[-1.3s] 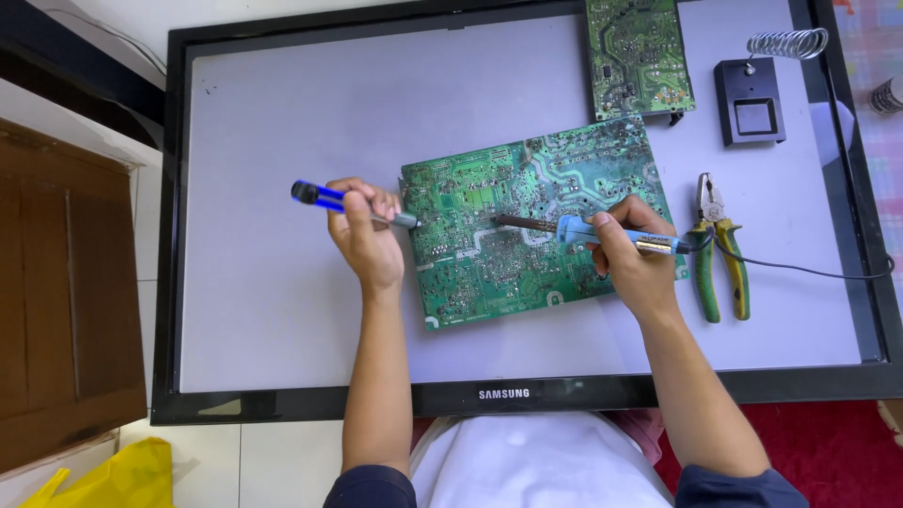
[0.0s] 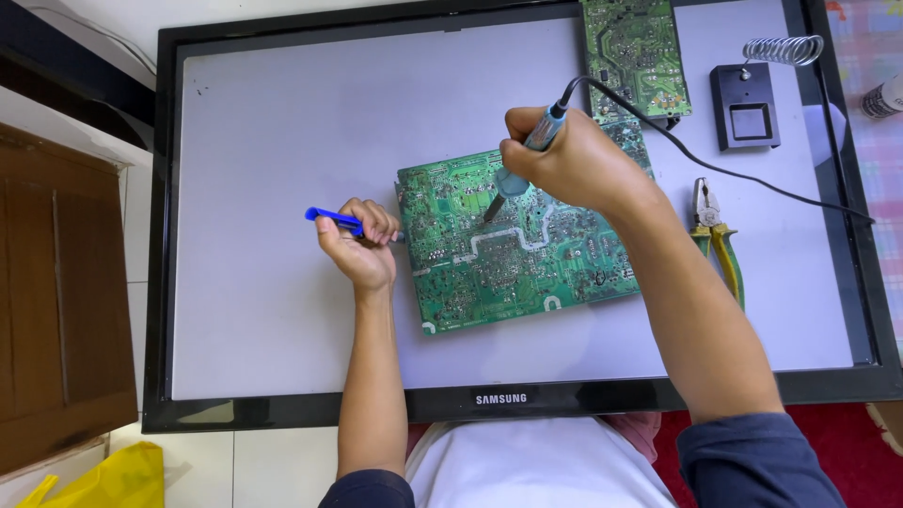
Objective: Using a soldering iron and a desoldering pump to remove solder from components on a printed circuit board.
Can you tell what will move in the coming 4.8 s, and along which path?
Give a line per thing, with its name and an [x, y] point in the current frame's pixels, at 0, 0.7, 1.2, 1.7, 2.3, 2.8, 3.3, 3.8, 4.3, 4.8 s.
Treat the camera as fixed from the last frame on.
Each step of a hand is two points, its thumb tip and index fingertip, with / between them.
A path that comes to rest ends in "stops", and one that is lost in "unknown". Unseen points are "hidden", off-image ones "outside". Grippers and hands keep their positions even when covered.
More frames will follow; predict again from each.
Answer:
light blue soldering iron: [519, 169] [551, 198] [569, 188] [573, 187] [543, 152] [519, 134] [512, 129] [573, 168] [577, 228] [579, 233]
left hand: [314, 217]/[367, 237] [338, 203]/[365, 214] [339, 206]/[365, 217] [341, 208]/[367, 218] [346, 212]/[367, 220] stops
right hand: [514, 156]/[520, 171] [543, 183]/[563, 200] [580, 164]/[587, 189] [584, 158]/[592, 175] [550, 118]/[579, 102] [512, 96]/[528, 82] [502, 94]/[520, 80] [598, 124]/[621, 124] [614, 215]/[641, 222] [617, 216]/[651, 227]

